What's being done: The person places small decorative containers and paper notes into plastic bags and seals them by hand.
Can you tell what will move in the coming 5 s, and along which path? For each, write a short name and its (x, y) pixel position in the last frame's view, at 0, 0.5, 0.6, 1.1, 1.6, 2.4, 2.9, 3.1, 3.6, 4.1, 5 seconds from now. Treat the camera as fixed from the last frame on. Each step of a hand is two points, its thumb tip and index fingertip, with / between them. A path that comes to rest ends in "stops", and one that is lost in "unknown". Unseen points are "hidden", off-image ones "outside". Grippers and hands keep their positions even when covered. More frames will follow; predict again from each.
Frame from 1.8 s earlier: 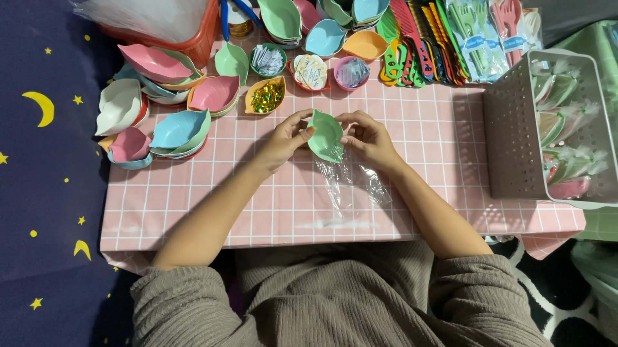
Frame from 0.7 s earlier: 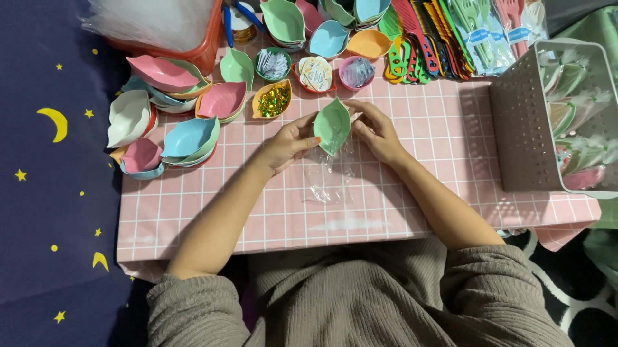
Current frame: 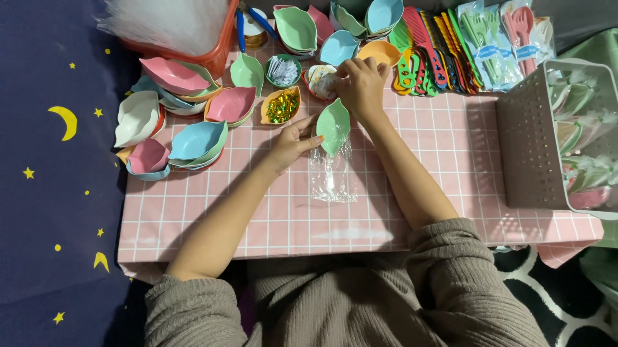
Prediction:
green leaf-shaped dish: (333, 126) (332, 125) (332, 125) (330, 131) (329, 131) (336, 136) (336, 147) (331, 152) (330, 163) (329, 164) (327, 170)
heart-shaped paper note: hidden (346, 74) (344, 78) (330, 120) (329, 126) (336, 138) (335, 149) (331, 153) (327, 163) (327, 165) (326, 171)
left hand: (322, 139)/(321, 114) (322, 139)/(322, 116) (322, 138)/(321, 117) (324, 139)/(320, 111) (321, 136)/(317, 110) (326, 144)/(323, 116) (329, 141)/(328, 116) (326, 137)/(326, 123) (322, 132)/(320, 129) stops
right hand: (338, 77)/(341, 76) (343, 71)/(356, 74) (350, 68)/(343, 69) (325, 111)/(322, 107) (321, 117)/(317, 114) (345, 119)/(339, 106) (348, 125)/(338, 120) (340, 131)/(334, 125) (335, 136)/(332, 137) stops

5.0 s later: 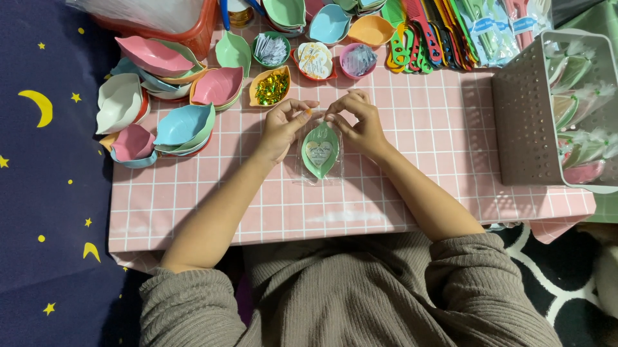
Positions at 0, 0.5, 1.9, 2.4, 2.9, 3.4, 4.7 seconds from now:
green leaf-shaped dish: (320, 151) (314, 157) (311, 138) (317, 145) (322, 155) (318, 160) (370, 131)
clear plastic bag: (320, 151) (314, 152) (311, 136) (317, 142) (321, 155) (318, 160) (370, 132)
heart-shaped paper note: (319, 152) (313, 159) (309, 141) (315, 146) (322, 159) (318, 162) (370, 133)
left hand: (311, 109)/(309, 108) (308, 103)/(305, 96) (308, 107)/(305, 92) (318, 113)/(311, 100) (324, 122)/(321, 118) (322, 125)/(322, 123) (379, 94)/(375, 92)
right hand: (326, 115)/(328, 115) (327, 114)/(328, 115) (333, 104)/(335, 87) (323, 113)/(319, 120) (326, 119)/(321, 129) (324, 129)/(315, 133) (380, 98)/(369, 99)

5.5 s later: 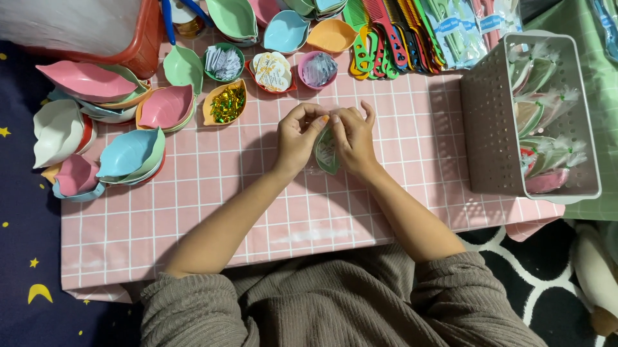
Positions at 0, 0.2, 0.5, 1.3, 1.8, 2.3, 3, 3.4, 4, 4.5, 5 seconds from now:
green leaf-shaped dish: (325, 151) (329, 153) (332, 153) (326, 154) (326, 157) (326, 163) (335, 157) stops
clear plastic bag: (324, 153) (328, 155) (332, 156) (326, 156) (327, 159) (326, 165) (334, 158) stops
heart-shaped paper note: (324, 154) (328, 154) (331, 154) hidden hidden hidden (334, 160) stops
left hand: (328, 115)/(328, 113) (330, 119)/(327, 117) (329, 116)/(332, 113) (326, 114)/(328, 111) (331, 117)/(330, 107) (329, 120)/(327, 115) (322, 115)/(319, 108) (248, 87)/(251, 86) (236, 100)/(239, 102) (237, 103)/(237, 104) (228, 93)/(231, 95)
right hand: (335, 115)/(327, 123) (336, 115)/(328, 123) (341, 113)/(333, 125) (326, 124)/(326, 124) (325, 127)/(325, 126) (321, 129)/(323, 128) (334, 121)/(330, 128) (333, 117)/(330, 128) (330, 120)/(330, 132) (329, 123)/(330, 134) (327, 124)/(330, 136)

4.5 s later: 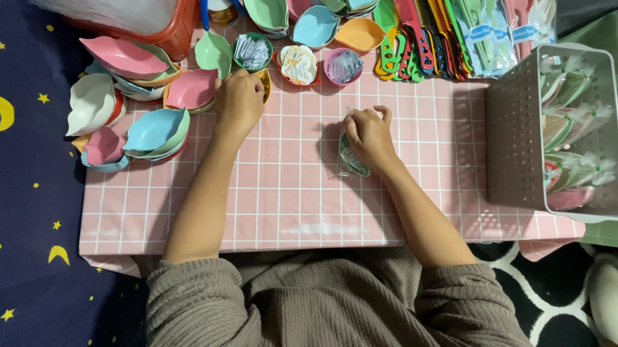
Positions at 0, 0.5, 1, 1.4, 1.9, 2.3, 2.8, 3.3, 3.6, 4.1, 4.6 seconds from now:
green leaf-shaped dish: (351, 157) (351, 157) (350, 158) (350, 159) (343, 157) (342, 155) (343, 151) (341, 154) (339, 151) (340, 147) (335, 152)
clear plastic bag: (351, 158) (350, 158) (349, 159) (349, 159) (343, 158) (342, 157) (343, 151) (341, 154) (339, 153) (340, 149) (335, 152)
heart-shaped paper note: (351, 158) (350, 158) (349, 160) (349, 160) (342, 160) (341, 157) (341, 154) (338, 156) (336, 157) (337, 152) (331, 156)
gold twist tie: hidden hidden hidden (246, 78) (313, 98) (331, 114) (336, 117) (334, 128) (335, 126) stops
left hand: (260, 93)/(260, 94) (253, 82)/(255, 84) (244, 76)/(249, 78) (240, 76)/(246, 75) (306, 100)/(313, 96) (327, 111)/(330, 107) (332, 117)/(335, 107) (337, 130)/(343, 119) (337, 125)/(339, 119) (339, 116)/(340, 111) (337, 121)/(332, 100)
right hand: (349, 120)/(348, 131) (346, 121)/(348, 133) (351, 120)/(348, 135) (350, 121)/(348, 135) (343, 121)/(331, 121) (335, 122)/(326, 117) (334, 120)/(341, 117) (329, 130)/(343, 121) (331, 129)/(341, 120) (337, 119)/(342, 119) (338, 125)/(340, 118)

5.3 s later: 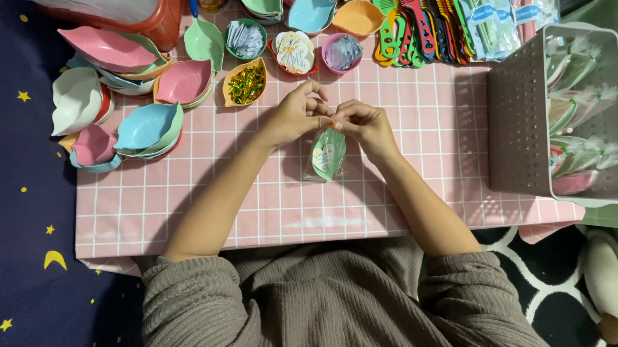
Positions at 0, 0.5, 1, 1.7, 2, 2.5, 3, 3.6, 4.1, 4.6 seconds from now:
green leaf-shaped dish: (328, 152) (331, 147) (335, 142) (336, 150) (336, 147) (334, 148) (327, 142) (329, 142) (333, 139) (359, 133)
clear plastic bag: (327, 153) (330, 148) (334, 143) (335, 150) (336, 148) (334, 148) (327, 142) (329, 142) (333, 139) (359, 133)
heart-shaped paper note: (323, 157) (326, 151) (330, 148) (330, 155) (331, 152) (336, 152) (328, 145) (331, 148) (334, 145) (359, 139)
gold twist tie: (332, 121) (335, 117) (337, 110) (336, 118) (335, 118) (330, 115) (325, 111) (326, 110) (329, 107) (369, 100)
left hand: (335, 123)/(327, 97) (335, 117)/(325, 101) (333, 112)/(325, 101) (336, 118)/(324, 103) (339, 119)/(331, 104) (333, 116)/(334, 97) (325, 109)/(327, 91) (326, 99)/(327, 97) (328, 97)/(329, 95) (322, 99)/(327, 104)
right hand: (328, 126)/(331, 119) (331, 119)/(335, 115) (337, 111)/(342, 105) (333, 120)/(340, 103) (332, 120)/(338, 106) (335, 116)/(332, 102) (333, 112)/(339, 89) (327, 114)/(325, 103) (327, 120)/(327, 98) (367, 109)/(361, 91)

